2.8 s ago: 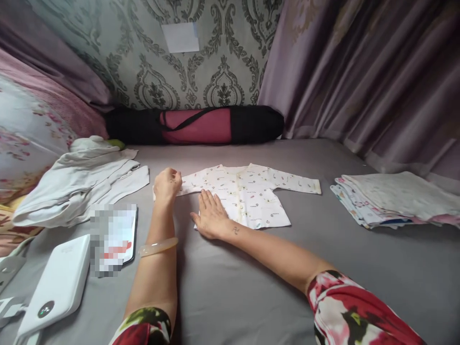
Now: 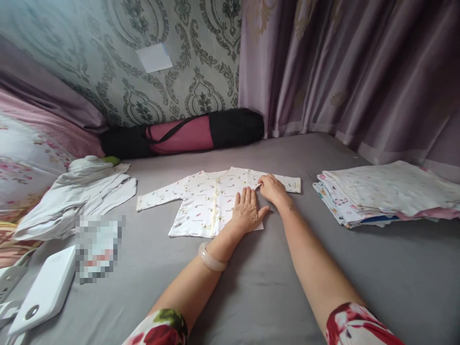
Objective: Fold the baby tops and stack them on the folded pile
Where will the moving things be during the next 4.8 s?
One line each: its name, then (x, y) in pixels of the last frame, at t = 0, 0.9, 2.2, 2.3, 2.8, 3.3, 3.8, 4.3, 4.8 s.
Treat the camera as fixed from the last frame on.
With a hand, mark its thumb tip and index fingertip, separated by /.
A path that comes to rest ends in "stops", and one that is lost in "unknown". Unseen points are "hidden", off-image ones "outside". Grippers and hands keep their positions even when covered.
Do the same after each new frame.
left hand: (269, 208)/(254, 191) (259, 200)/(253, 189) (255, 189)/(251, 171) (255, 190)/(252, 172) (222, 175)/(220, 171) (208, 170)/(215, 173) (215, 180)/(209, 166) (213, 183)/(216, 167) (211, 184)/(210, 172)
right hand: (264, 184)/(258, 184) (293, 183)/(297, 183) (275, 157)/(274, 151) (271, 157)/(269, 150) (264, 158)/(262, 152) unknown

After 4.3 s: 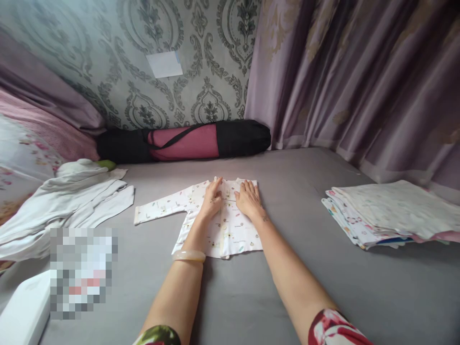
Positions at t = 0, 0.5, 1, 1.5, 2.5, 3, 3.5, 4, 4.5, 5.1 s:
left hand: (220, 195)/(223, 178) (217, 196)/(215, 183) (216, 194)/(212, 187) (217, 194)/(219, 189) (215, 197)/(220, 183) (214, 199)/(219, 186) (214, 196)/(221, 190) (216, 193)/(215, 196) (213, 195)/(215, 189) (212, 200)/(219, 197)
right hand: (237, 192)/(242, 183) (242, 189)/(252, 181) (235, 192)/(242, 183) (242, 190)/(252, 182) (218, 200)/(218, 187) (229, 195)/(237, 185) (258, 186)/(258, 180) (258, 182)/(259, 184) (256, 182)/(257, 180) (239, 191)/(245, 181)

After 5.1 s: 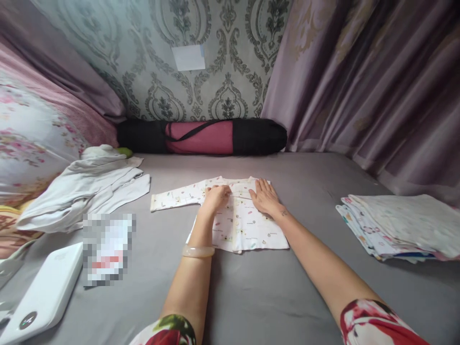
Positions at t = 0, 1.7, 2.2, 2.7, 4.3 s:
right hand: (251, 190)/(257, 181) (215, 190)/(216, 180) (203, 191)/(203, 181) (227, 180)/(223, 180) (247, 185)/(246, 175)

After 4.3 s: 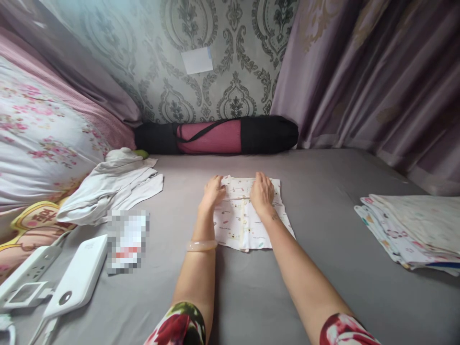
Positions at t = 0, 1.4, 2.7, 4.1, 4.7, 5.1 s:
left hand: (224, 185)/(227, 177) (227, 186)/(220, 181) (236, 188)/(232, 184) (236, 198)/(233, 187) (227, 201)/(223, 189) (219, 224)/(217, 206)
right hand: (256, 184)/(254, 174) (245, 189)/(252, 180) (254, 184)/(258, 177) (240, 198)/(239, 187) (250, 206)/(250, 191) (259, 258)/(249, 235)

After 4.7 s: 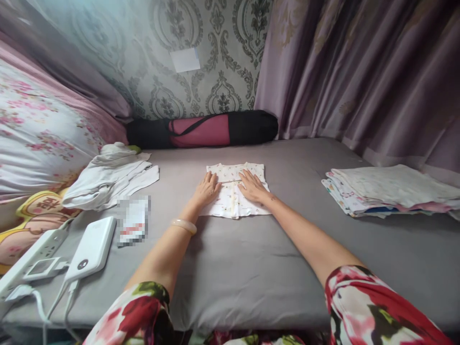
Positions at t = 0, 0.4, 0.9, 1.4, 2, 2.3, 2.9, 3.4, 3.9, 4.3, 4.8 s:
white patterned baby top: (234, 190) (234, 190) (234, 190) (236, 191) (236, 190) (236, 189) (236, 188) (236, 177) stops
left hand: (220, 184)/(215, 175) (213, 201)/(211, 188) (221, 228)/(228, 220) (199, 205)/(195, 205) (205, 198)/(202, 194) (196, 214)/(207, 203) (204, 207)/(213, 203) (211, 180)/(215, 181) (213, 169)/(217, 166) (212, 172)/(213, 172) (209, 171)/(209, 172)
right hand: (239, 186)/(239, 175) (248, 220)/(239, 207) (256, 237)/(245, 231) (277, 205)/(278, 207) (273, 201)/(269, 199) (280, 209)/(264, 202) (270, 205)/(258, 205) (263, 181)/(255, 178) (259, 168)/(254, 165) (260, 169)/(259, 170) (263, 168)/(262, 168)

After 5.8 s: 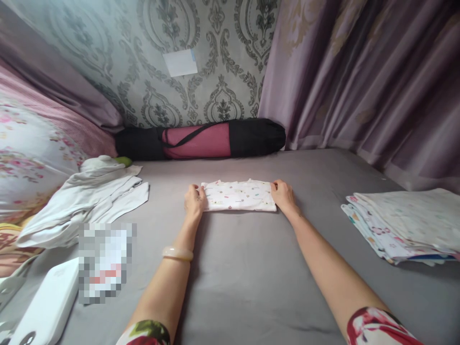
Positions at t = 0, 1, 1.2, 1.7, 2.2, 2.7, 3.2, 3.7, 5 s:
left hand: (201, 188)/(199, 188) (236, 198)/(235, 188) (236, 197)/(235, 188) (238, 197)/(237, 187) (238, 198)/(235, 188) (233, 195)/(230, 185) (228, 196)/(223, 186) (220, 194)/(212, 186) (228, 197)/(224, 188)
right hand: (273, 184)/(271, 186) (239, 200)/(235, 188) (239, 200)/(236, 187) (241, 198)/(237, 186) (243, 198)/(243, 186) (247, 195)/(247, 183) (247, 196)/(249, 184) (254, 194)/(259, 184) (254, 195)/(258, 184)

